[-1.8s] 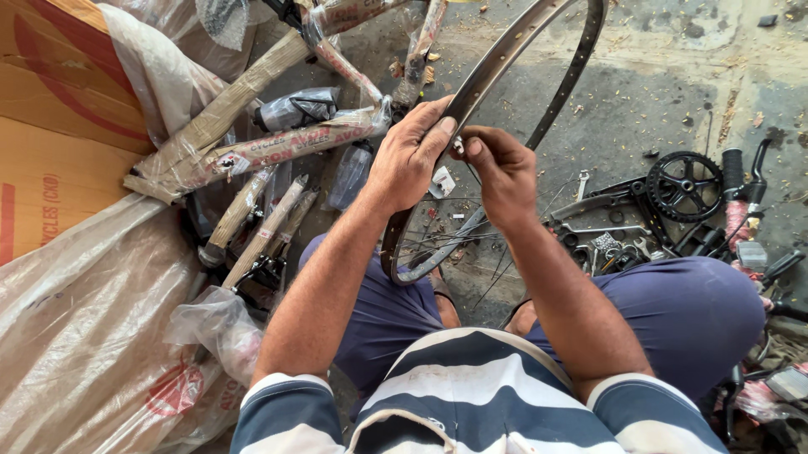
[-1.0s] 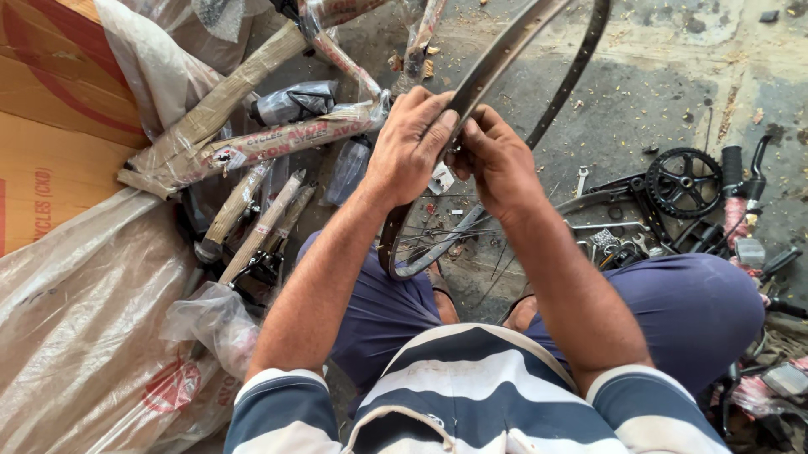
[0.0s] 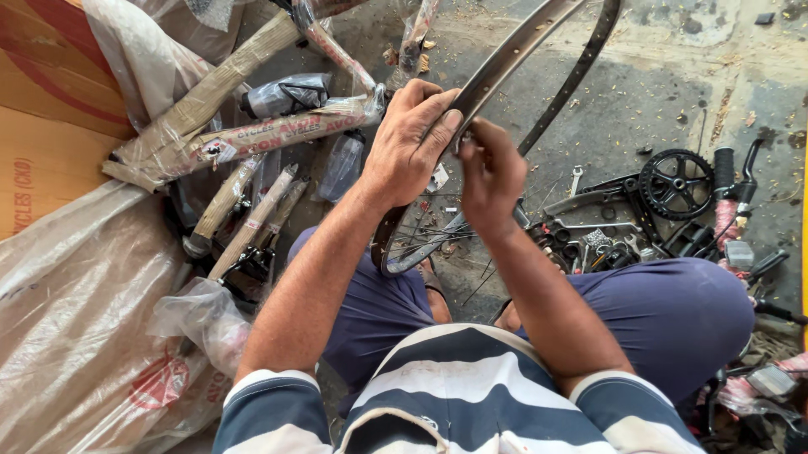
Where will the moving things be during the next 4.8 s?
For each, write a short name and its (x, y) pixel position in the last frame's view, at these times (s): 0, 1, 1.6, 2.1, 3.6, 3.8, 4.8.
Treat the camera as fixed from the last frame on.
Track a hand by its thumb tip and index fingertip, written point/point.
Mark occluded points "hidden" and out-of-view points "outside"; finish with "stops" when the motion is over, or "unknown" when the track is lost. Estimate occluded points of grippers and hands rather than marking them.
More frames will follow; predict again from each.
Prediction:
metal bicycle wheel rim with spokes: (475, 96) (482, 102) (488, 105) (476, 97) stops
small silver spoke key: (465, 139) (463, 155) (470, 157) (467, 140) (471, 143) hidden hidden
right hand: (464, 128)/(471, 105) (461, 115)/(449, 122) (479, 131)/(458, 124) (464, 134)/(456, 124) (468, 140)/(471, 122) (471, 127)/(451, 126) (474, 135)/(484, 116)

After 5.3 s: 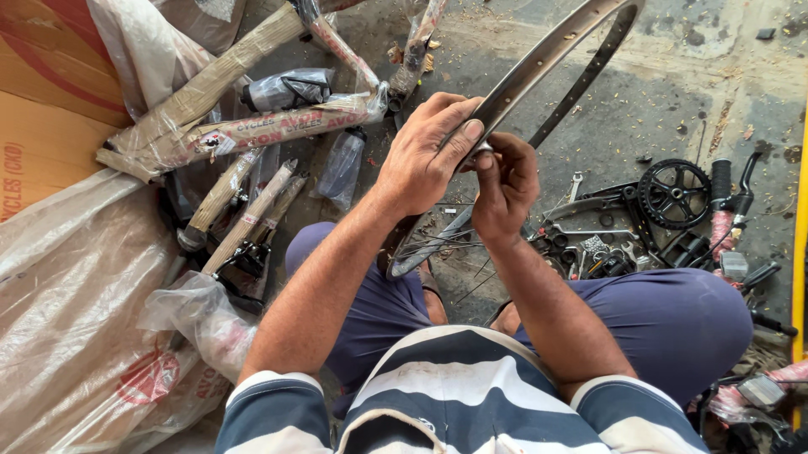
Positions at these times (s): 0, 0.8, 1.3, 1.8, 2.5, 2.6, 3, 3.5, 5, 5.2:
right hand: (486, 148)/(492, 126) (486, 138)/(469, 122) (475, 155)/(467, 132) (498, 131)/(474, 131) (484, 144)/(485, 118) (488, 127)/(466, 121) (476, 161)/(488, 134) (454, 168)/(496, 120) (495, 128)/(476, 115) (501, 132)/(476, 128)

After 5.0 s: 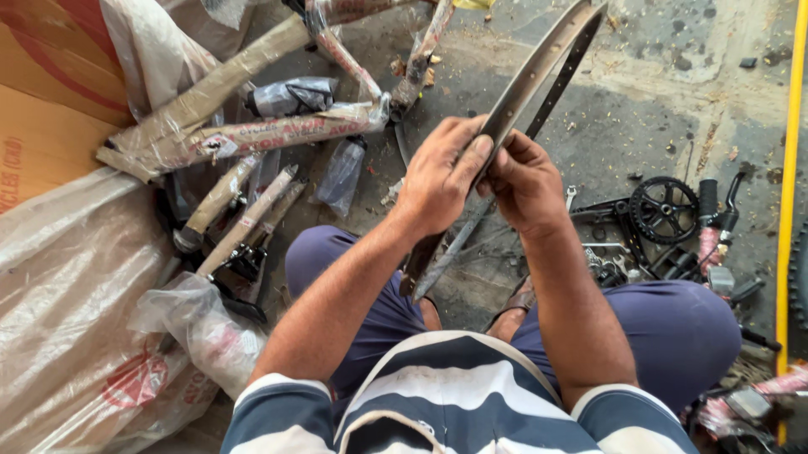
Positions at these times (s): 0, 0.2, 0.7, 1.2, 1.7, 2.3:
metal bicycle wheel rim with spokes: (504, 117) (490, 114) (483, 108) (499, 123) (494, 116) (490, 111)
small silver spoke key: hidden (487, 154) (483, 163) (479, 172) hidden hidden
left hand: (481, 143)/(490, 121) (477, 136)/(478, 113) (472, 126)/(470, 108) (478, 144)/(483, 121) (477, 138)/(476, 117) (485, 128)/(484, 104)
right hand: (496, 138)/(478, 125) (501, 142)/(477, 138) (465, 157)/(491, 126) (488, 146)/(473, 120) (487, 138)/(486, 117) (489, 130)/(483, 106)

